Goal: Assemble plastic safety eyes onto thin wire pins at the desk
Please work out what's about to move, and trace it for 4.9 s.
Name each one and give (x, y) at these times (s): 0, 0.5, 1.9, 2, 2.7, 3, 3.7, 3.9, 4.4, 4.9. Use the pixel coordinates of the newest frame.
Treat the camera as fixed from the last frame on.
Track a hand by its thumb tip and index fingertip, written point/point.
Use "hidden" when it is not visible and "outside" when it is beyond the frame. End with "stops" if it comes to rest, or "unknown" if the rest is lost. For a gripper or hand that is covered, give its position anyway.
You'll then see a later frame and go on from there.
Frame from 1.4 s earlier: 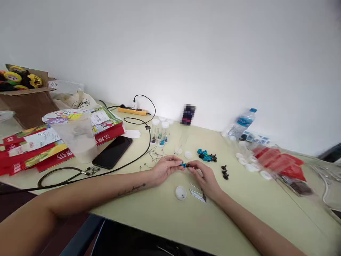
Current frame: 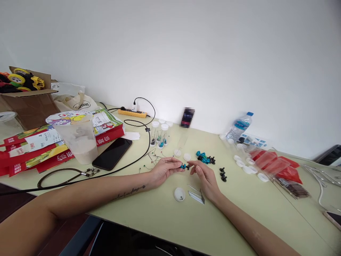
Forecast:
right hand: (198, 167)/(189, 168) (198, 166)/(189, 169) (189, 171)/(186, 168) (189, 170)/(186, 168) (191, 170)/(187, 167) (189, 171)/(186, 168) (190, 170)/(186, 165) (191, 171)/(186, 166) stops

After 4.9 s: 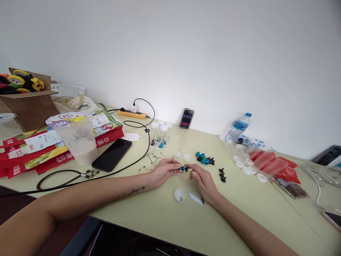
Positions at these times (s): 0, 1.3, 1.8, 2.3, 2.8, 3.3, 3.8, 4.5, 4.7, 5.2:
right hand: (193, 172)/(185, 166) (189, 172)/(185, 169) (191, 171)/(190, 179) (193, 169)/(187, 170) (194, 169)/(186, 168) (194, 169)/(185, 167) (189, 172)/(186, 168) stops

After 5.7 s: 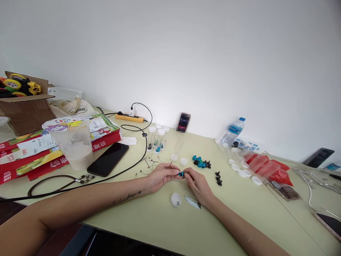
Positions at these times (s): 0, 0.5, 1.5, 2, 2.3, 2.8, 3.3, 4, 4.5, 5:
right hand: (187, 174)/(183, 175) (185, 178)/(183, 173) (185, 177)/(183, 175) (185, 177)/(182, 175) (187, 175)/(183, 176) (189, 175)/(183, 171) (189, 175)/(182, 174) (193, 174)/(183, 170) (194, 175)/(184, 171) (195, 175)/(183, 170)

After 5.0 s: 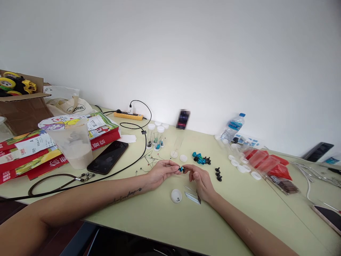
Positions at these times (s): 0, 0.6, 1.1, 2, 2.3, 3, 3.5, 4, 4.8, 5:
right hand: (195, 171)/(183, 167) (195, 170)/(184, 164) (193, 170)/(183, 167) (191, 171)/(183, 169) (191, 171)/(183, 168) (187, 172)/(182, 168) (185, 173)/(182, 169) (186, 172)/(183, 170) (185, 174)/(182, 169) (185, 175)/(182, 170)

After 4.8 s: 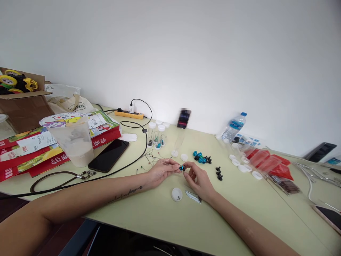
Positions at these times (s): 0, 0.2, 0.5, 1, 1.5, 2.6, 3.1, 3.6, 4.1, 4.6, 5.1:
right hand: (186, 173)/(183, 168) (185, 173)/(183, 169) (186, 172)/(183, 172) (187, 171)/(183, 168) (186, 171)/(183, 168) (186, 171)/(183, 168) (186, 171)/(183, 168) (186, 171)/(183, 169) (189, 169)/(183, 167) (190, 170)/(182, 168) (192, 169)/(182, 170)

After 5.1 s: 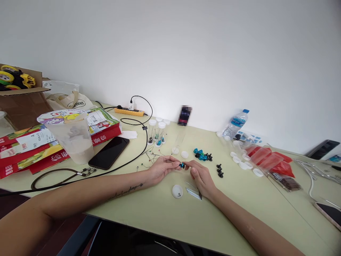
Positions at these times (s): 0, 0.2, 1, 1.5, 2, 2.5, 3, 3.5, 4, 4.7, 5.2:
teal and black safety eyes on a wire pin: (182, 165) (182, 164) (181, 172) (179, 171) (183, 152) (188, 130) (181, 140) (175, 149) stops
white plastic tube cap: (185, 154) (185, 154) (185, 154) (185, 154) (185, 154) (185, 154) (185, 154) (185, 154) (184, 152) (190, 136) hidden
left hand: (179, 164)/(179, 162) (179, 163)/(179, 162) (182, 166)/(183, 163) (179, 169)/(186, 172) (177, 150)/(182, 147) (187, 143)/(185, 135) (188, 137)/(188, 131) (188, 139)/(188, 133) (182, 142)/(183, 133) (186, 144)/(189, 138) (182, 143)/(183, 133)
right hand: (193, 166)/(182, 167) (195, 167)/(183, 165) (183, 173)/(184, 176) (196, 158)/(188, 152) (195, 138)/(192, 143) (204, 118)/(200, 121) (200, 132)/(187, 133) (190, 138)/(183, 136) (186, 157)/(184, 151) (187, 141)/(185, 136) (193, 123)/(190, 113)

